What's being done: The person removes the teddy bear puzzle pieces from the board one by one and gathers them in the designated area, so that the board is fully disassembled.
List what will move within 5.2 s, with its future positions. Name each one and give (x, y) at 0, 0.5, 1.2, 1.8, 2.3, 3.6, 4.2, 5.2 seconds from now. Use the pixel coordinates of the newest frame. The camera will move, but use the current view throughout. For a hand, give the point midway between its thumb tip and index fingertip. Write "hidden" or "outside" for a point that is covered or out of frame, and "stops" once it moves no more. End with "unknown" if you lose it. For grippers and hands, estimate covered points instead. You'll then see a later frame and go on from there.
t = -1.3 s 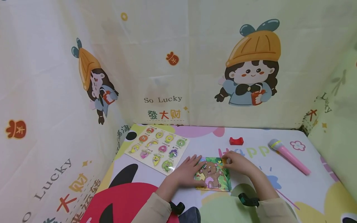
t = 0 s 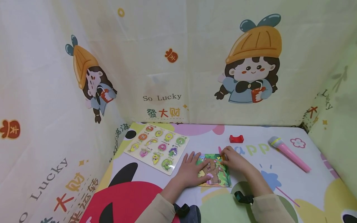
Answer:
green and yellow corner puzzle piece: (220, 160) (220, 160) (220, 160) (220, 159) (221, 159) (231, 156) (256, 154) (267, 154)
right hand: (221, 161) (222, 161) (222, 161) (221, 161) (221, 161) (234, 157) (260, 155) (269, 156)

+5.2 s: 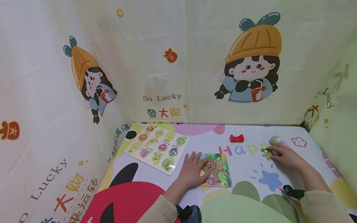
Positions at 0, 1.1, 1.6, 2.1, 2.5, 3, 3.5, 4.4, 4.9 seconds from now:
right hand: (270, 155) (232, 155) (218, 162) (218, 162) (218, 161) (215, 161) stops

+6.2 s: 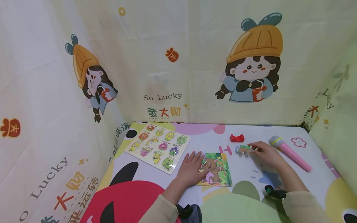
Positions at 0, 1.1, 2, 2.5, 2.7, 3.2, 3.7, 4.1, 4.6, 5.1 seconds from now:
green and brown bear-head puzzle piece: (245, 150) (253, 150) stops
right hand: (251, 150) (260, 152) (259, 152) (257, 149) (247, 149) (217, 156) (205, 160) stops

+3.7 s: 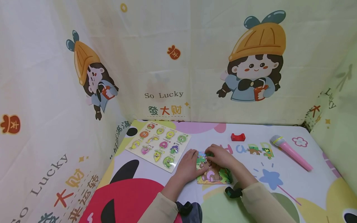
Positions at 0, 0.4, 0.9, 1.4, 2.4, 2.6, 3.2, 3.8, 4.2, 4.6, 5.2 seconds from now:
blue and green corner puzzle piece: (202, 157) (202, 157) (202, 157) (202, 157) (202, 156) (202, 156) (202, 156) (203, 155) (209, 153) (220, 150) (236, 148)
right hand: (206, 158) (206, 157) (206, 157) (205, 158) (205, 157) (206, 156) (205, 157) (206, 155) (212, 151) (223, 149) (241, 146)

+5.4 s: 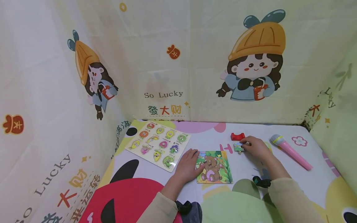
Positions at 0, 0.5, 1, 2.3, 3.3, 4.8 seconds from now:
right hand: (242, 146) (244, 147) (244, 148) (222, 168) (221, 167) (224, 164)

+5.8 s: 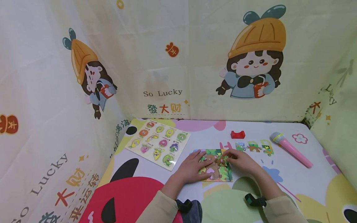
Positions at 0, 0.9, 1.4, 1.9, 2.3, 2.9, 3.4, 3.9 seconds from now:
bear-paw and foliage puzzle piece: (223, 161) (243, 159) (260, 159) (268, 159) (269, 159) (269, 159) (269, 160) hidden
right hand: (225, 159) (247, 156) (265, 156) (274, 157) (275, 158) (275, 158) (267, 155) (243, 153)

